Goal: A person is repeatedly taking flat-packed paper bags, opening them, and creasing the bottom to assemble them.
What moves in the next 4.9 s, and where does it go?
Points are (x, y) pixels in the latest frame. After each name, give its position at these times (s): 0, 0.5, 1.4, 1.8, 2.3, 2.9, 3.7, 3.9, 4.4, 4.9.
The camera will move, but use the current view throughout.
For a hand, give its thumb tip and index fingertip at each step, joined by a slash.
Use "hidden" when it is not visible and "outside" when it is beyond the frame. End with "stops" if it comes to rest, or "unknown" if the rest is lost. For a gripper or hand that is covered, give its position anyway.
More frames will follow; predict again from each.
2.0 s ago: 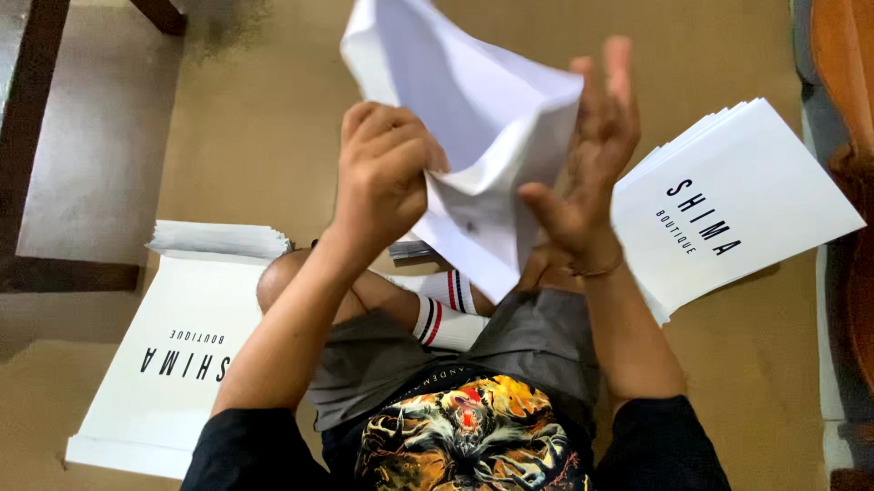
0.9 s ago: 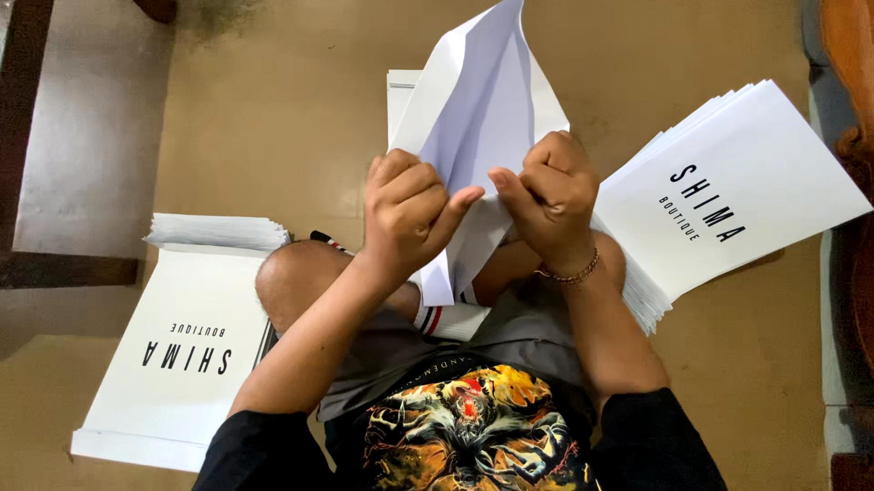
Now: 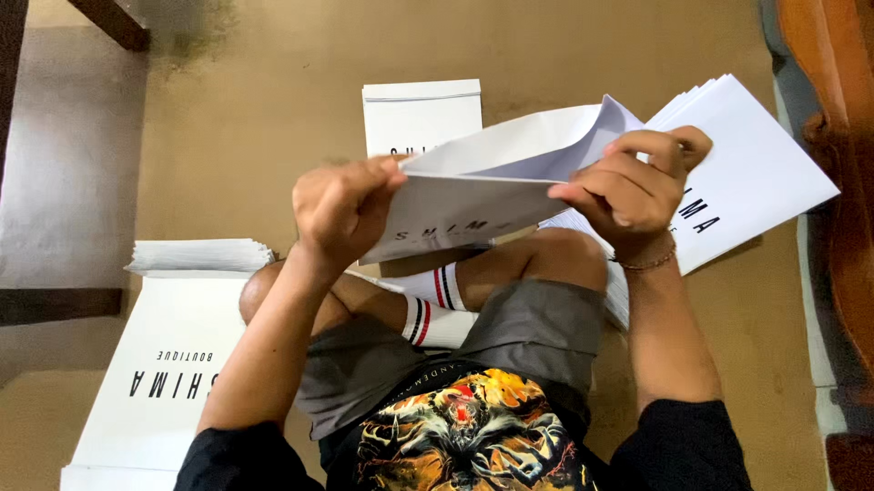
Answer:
white SHIMA paper bag: (498, 184) (440, 159) (451, 191) (507, 223) (484, 178) (696, 191) (695, 183) stops
white SHIMA paper bag: (423, 136) (423, 136) (423, 136) (423, 136) (423, 136) (423, 136) (450, 164) (442, 180) (425, 203) (442, 210)
left hand: (403, 179)/(395, 183) (391, 178)/(400, 209) (459, 200)/(433, 172) (442, 236)/(458, 230) (275, 175)/(243, 191) (388, 196)/(369, 180) (378, 209)/(371, 202) (386, 232)/(369, 204) (403, 182)/(405, 182) (401, 190)/(427, 188)
right hand: (546, 186)/(575, 196) (480, 247)/(502, 162) (487, 234)/(502, 234) (526, 191)/(529, 189) (522, 204)/(551, 172) (696, 248)/(730, 233) (514, 133)/(528, 69) (512, 130)/(499, 111) (487, 193)/(465, 186) (469, 255)/(472, 249)

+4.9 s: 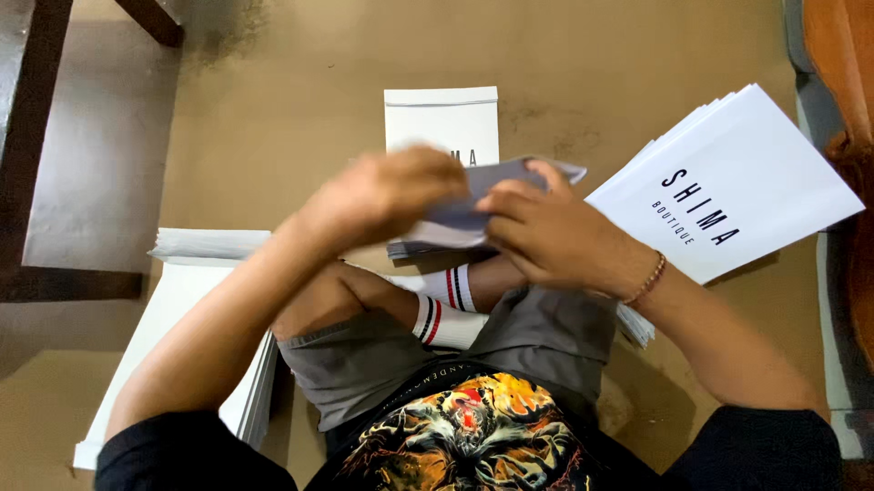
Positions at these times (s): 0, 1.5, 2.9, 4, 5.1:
white SHIMA paper bag: (471, 205) (447, 169) (493, 158) (452, 140) (488, 173)
left hand: (435, 182)/(460, 182) (408, 185)/(394, 190) (488, 185)/(456, 183) (417, 167)/(427, 200) (469, 175)/(437, 179)
right hand: (495, 251)/(498, 245) (514, 174)/(511, 175) (493, 218)/(547, 208) (511, 240)/(539, 142) (487, 214)/(508, 214)

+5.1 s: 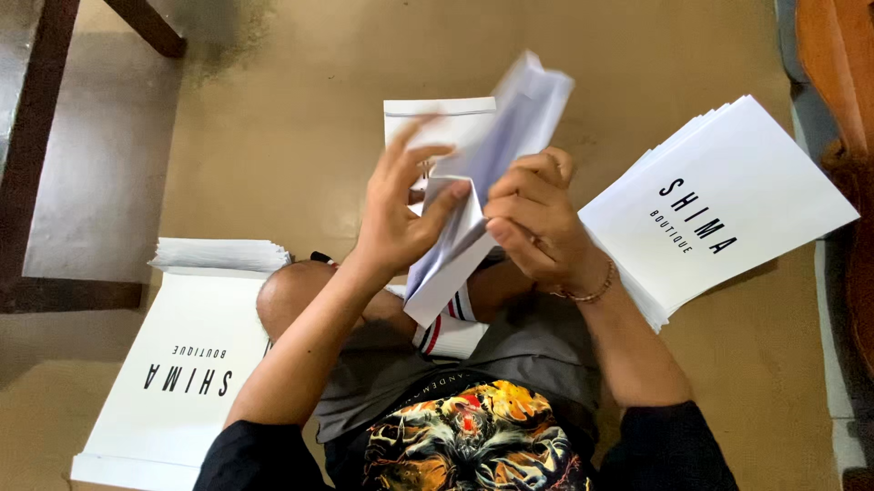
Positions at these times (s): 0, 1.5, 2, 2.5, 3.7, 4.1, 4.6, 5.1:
white SHIMA paper bag: (485, 191) (703, 217) (722, 206) stops
white SHIMA paper bag: (437, 157) (437, 157) (459, 168) (436, 201) (452, 240) (443, 216) (447, 214) (424, 202)
left hand: (467, 189)/(435, 192) (410, 214)/(375, 200) (387, 214)/(386, 207) (398, 215)/(367, 164) (452, 264)/(443, 238) (375, 211)/(385, 198) (412, 234)/(402, 218) (388, 212)/(378, 212)
right hand: (485, 228)/(506, 227) (709, 262)/(742, 259) (574, 195)/(592, 166) (519, 143)/(507, 136) (492, 241)/(522, 221) (548, 200)/(535, 192) (514, 213)/(517, 198) (490, 195)/(493, 195)

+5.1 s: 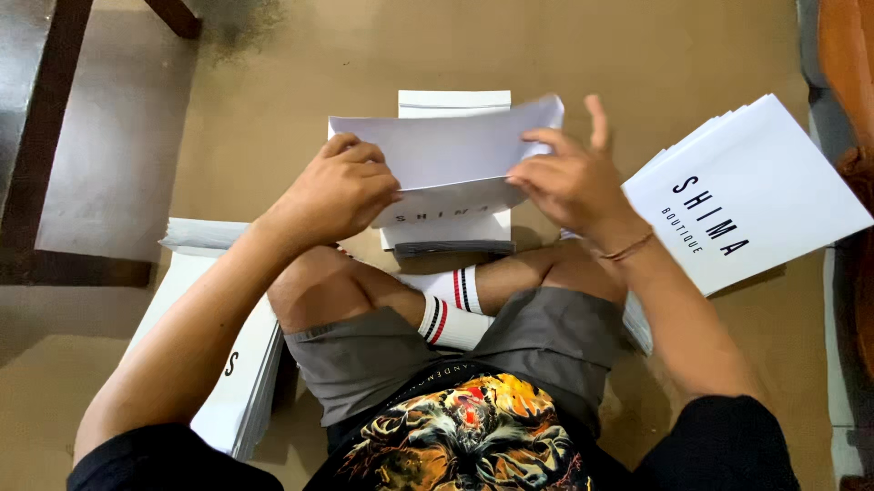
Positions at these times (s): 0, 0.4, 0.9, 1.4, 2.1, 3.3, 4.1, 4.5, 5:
white SHIMA paper bag: (448, 175) (447, 125) (482, 170) (511, 156) (529, 173) (467, 154) (529, 189) (514, 195) (710, 141)
left hand: (402, 195)/(392, 195) (435, 161)/(446, 175) (432, 203)/(452, 191) (514, 224)/(457, 218) (442, 167)/(448, 173) (489, 193)/(457, 181) (504, 219)/(513, 211) (454, 170)/(426, 177) (404, 130)/(400, 113)
right hand: (504, 182)/(507, 182) (472, 184)/(480, 180) (521, 229)/(527, 207) (505, 168)/(544, 208) (559, 181)/(583, 186) (488, 188)/(515, 186) (521, 203)/(523, 191) (592, 176)/(626, 188) (743, 192)/(796, 182)

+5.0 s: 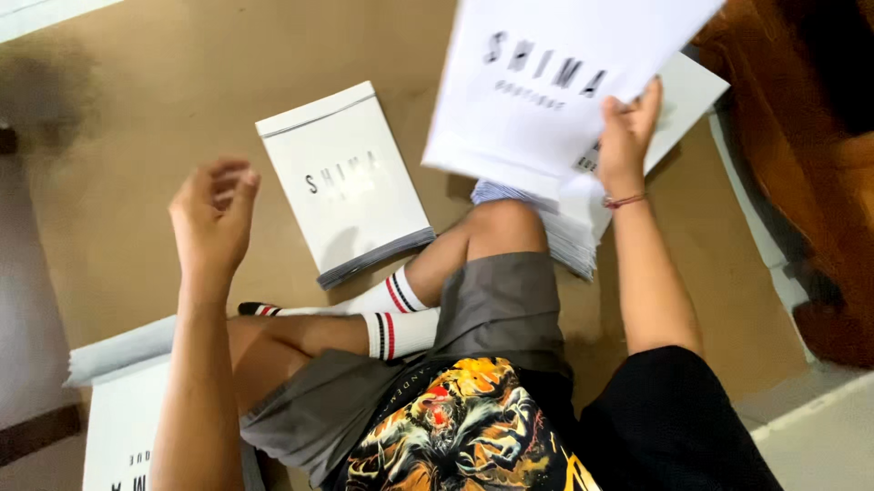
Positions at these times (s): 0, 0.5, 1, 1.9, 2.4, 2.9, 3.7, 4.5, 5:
white SHIMA paper bag: (553, 65) (599, 132) (595, 115) stops
white SHIMA paper bag: (343, 177) (343, 177) (358, 171) (317, 227) (325, 238) (316, 204) (306, 185) (298, 208) (313, 219)
left hand: (247, 173)/(237, 156) (330, 243)/(297, 236) (311, 235)/(299, 232) (285, 207)/(286, 205) (346, 260)/(344, 235) (240, 238)/(247, 214) (306, 222)/(282, 242) (228, 213)/(248, 236) (328, 282)/(328, 237)
right hand: (604, 100)/(645, 73) (628, 175)/(686, 161) (409, 135)/(403, 64) (377, 209)/(368, 183) (377, 236)/(398, 212) (419, 174)/(408, 169) (308, 214)/(309, 210) (370, 230)/(333, 94) (384, 231)/(391, 212)

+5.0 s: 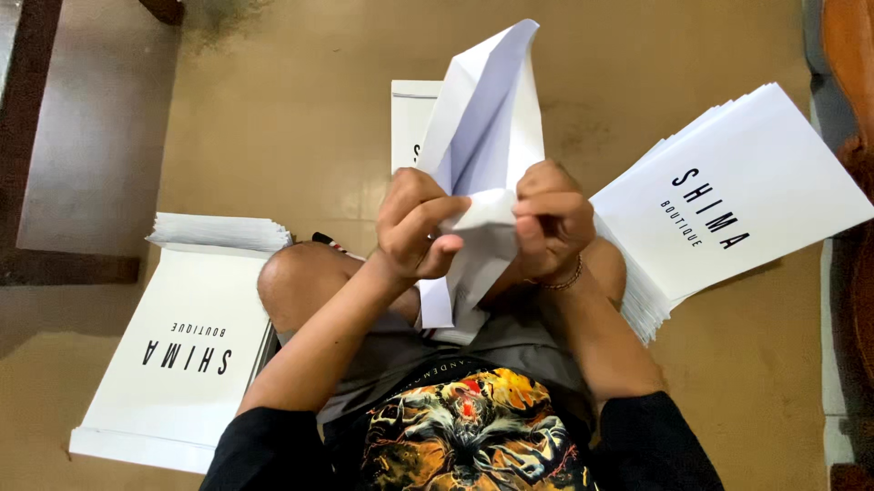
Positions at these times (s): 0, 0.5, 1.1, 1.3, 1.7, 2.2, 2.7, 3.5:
white SHIMA paper bag: (478, 184) (503, 157) (530, 175) (502, 155) (462, 165) (474, 183) (491, 178) (495, 213)
left hand: (458, 245)/(466, 206) (506, 200)/(454, 205) (444, 175)/(444, 170) (420, 117)/(429, 106) (418, 164)/(432, 198) (488, 212)/(456, 195) (478, 199)/(453, 198) (420, 174)/(389, 181)
right hand: (516, 221)/(531, 207) (498, 183)/(549, 205) (572, 182)/(586, 187) (546, 169)/(589, 186) (496, 241)/(519, 168) (490, 214)/(529, 215) (497, 233)/(523, 235) (606, 166)/(661, 172)

